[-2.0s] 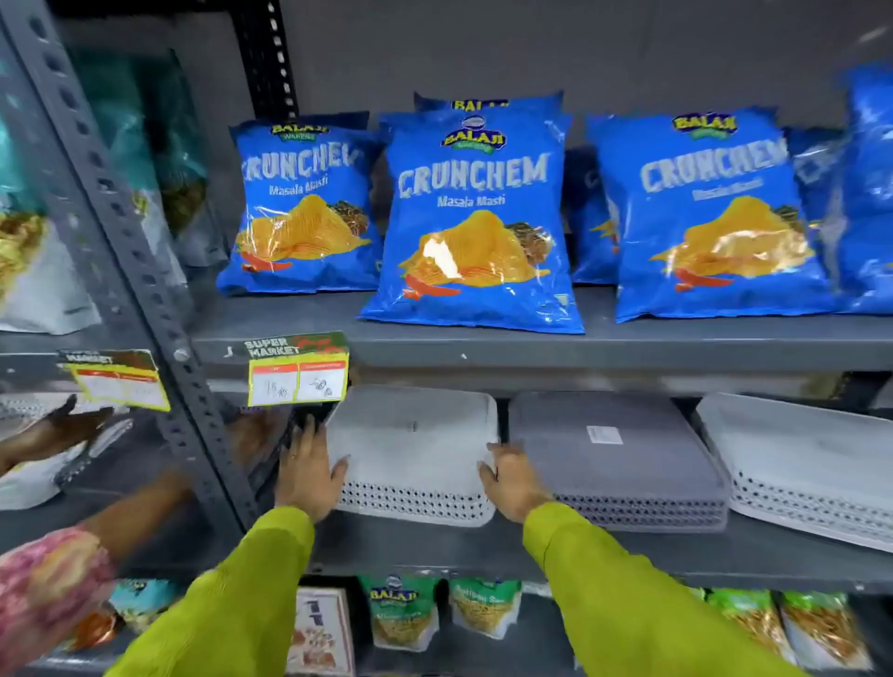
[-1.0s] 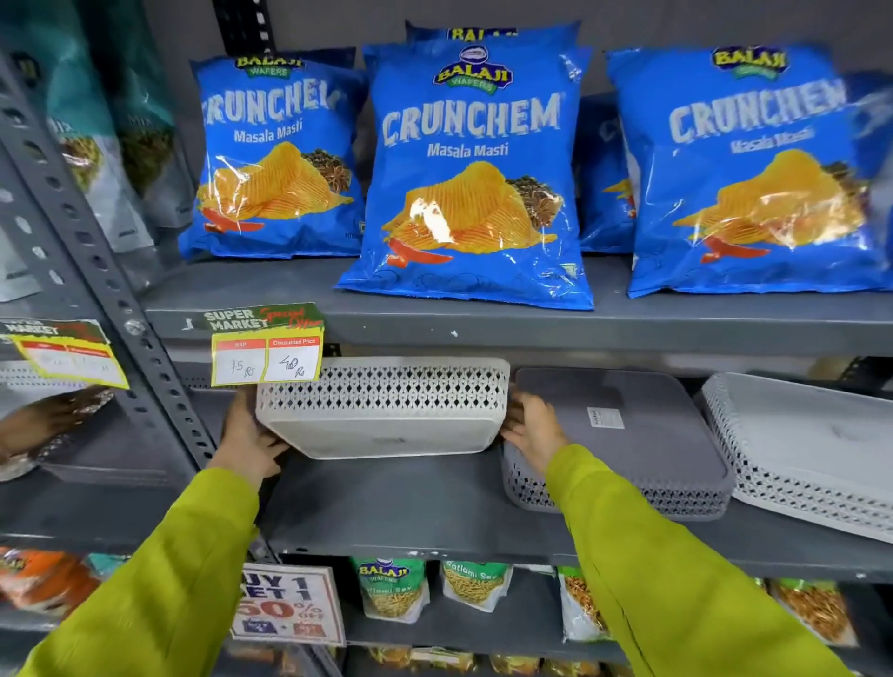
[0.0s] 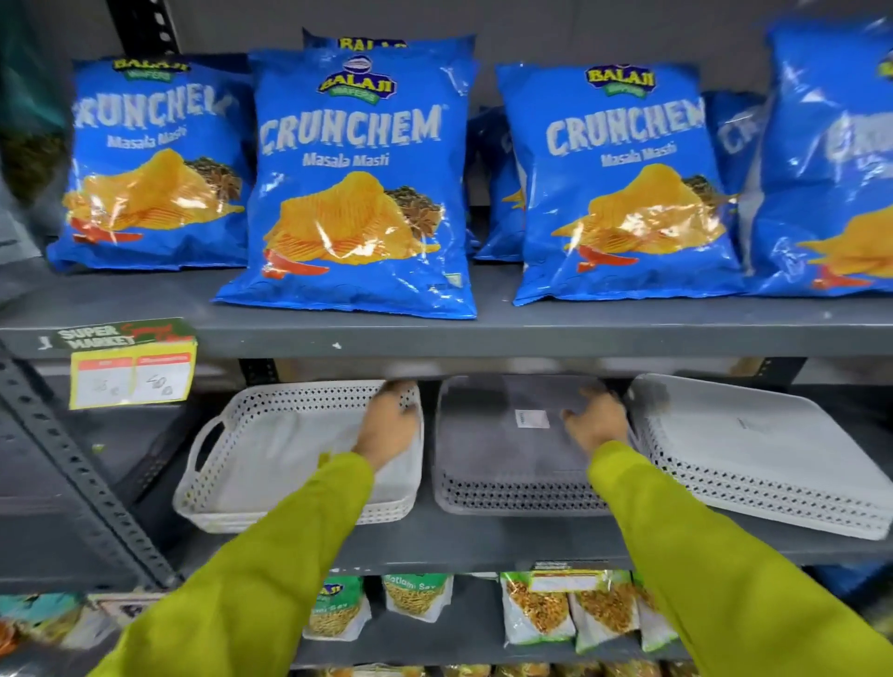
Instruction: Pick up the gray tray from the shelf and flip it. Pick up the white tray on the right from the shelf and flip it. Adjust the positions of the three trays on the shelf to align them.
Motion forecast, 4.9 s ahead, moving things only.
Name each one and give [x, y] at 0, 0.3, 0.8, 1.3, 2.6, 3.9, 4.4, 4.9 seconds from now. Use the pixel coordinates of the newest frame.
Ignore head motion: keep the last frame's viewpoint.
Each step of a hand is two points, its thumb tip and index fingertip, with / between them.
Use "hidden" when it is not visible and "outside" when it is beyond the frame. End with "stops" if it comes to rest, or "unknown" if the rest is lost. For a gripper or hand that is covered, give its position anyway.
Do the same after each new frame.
white perforated plastic tray: [300, 451] [300, 451] [300, 451] [300, 451] [300, 451] [285, 452] [293, 427] [289, 447]
gray perforated plastic tray: [530, 441] [537, 444] [550, 396] [544, 445] [555, 448] [556, 449] [535, 417] [539, 440]
white perforated plastic tray: [760, 449] [760, 449] [760, 449] [760, 449] [732, 395] [729, 440] [715, 417] [734, 438]
left hand: [415, 411]/[417, 392] [475, 407]/[456, 412] [436, 351]/[451, 368] [485, 448]/[460, 442] [683, 353]/[677, 374] [455, 481]/[429, 467] [438, 435]/[423, 421] [436, 464]/[419, 466]
right hand: [563, 414]/[577, 402] [600, 466]/[620, 451] [672, 362]/[639, 369] [639, 439]/[632, 442] outside [654, 473]/[661, 462] [633, 434]/[638, 434] [651, 471]/[659, 468]

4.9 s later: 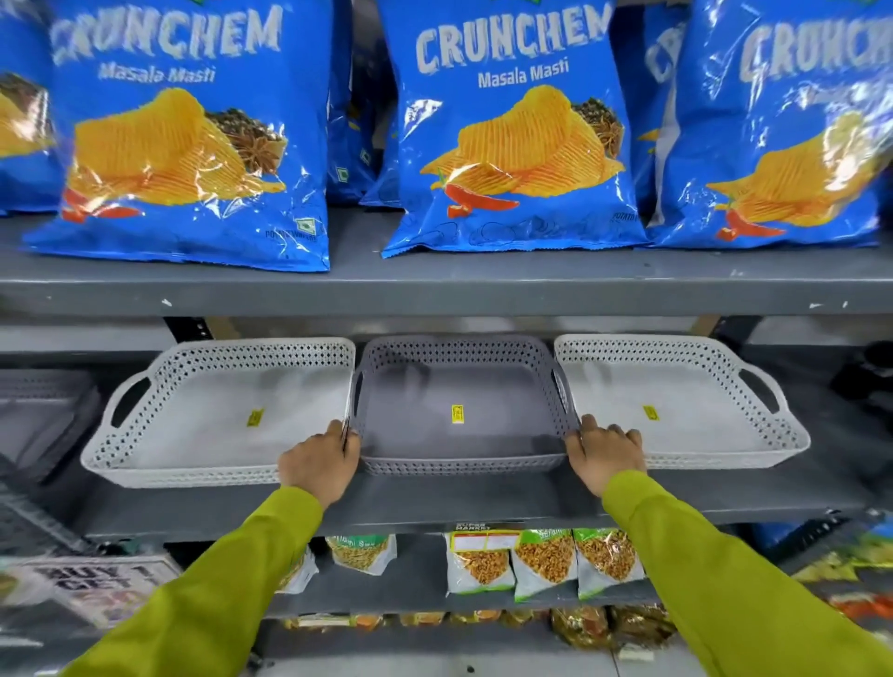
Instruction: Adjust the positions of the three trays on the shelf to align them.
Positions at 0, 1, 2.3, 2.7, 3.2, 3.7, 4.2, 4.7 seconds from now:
white perforated plastic tray: [223, 412] [213, 429] [208, 432] [210, 432] [208, 432] [210, 431] [218, 433] [225, 434]
gray perforated plastic tray: [459, 405] [458, 440] stops
white perforated plastic tray: [677, 401] [692, 437] [705, 446] [704, 445] [704, 443] [703, 443] stops
left hand: [351, 430]/[338, 432] [345, 458]/[329, 460] [342, 463]/[326, 462] [342, 463]/[327, 465] [342, 463]/[327, 465] [340, 465]/[327, 465] [343, 464]/[327, 460] [336, 461]/[329, 461]
right hand: [576, 436]/[587, 432] [585, 473]/[600, 464] stops

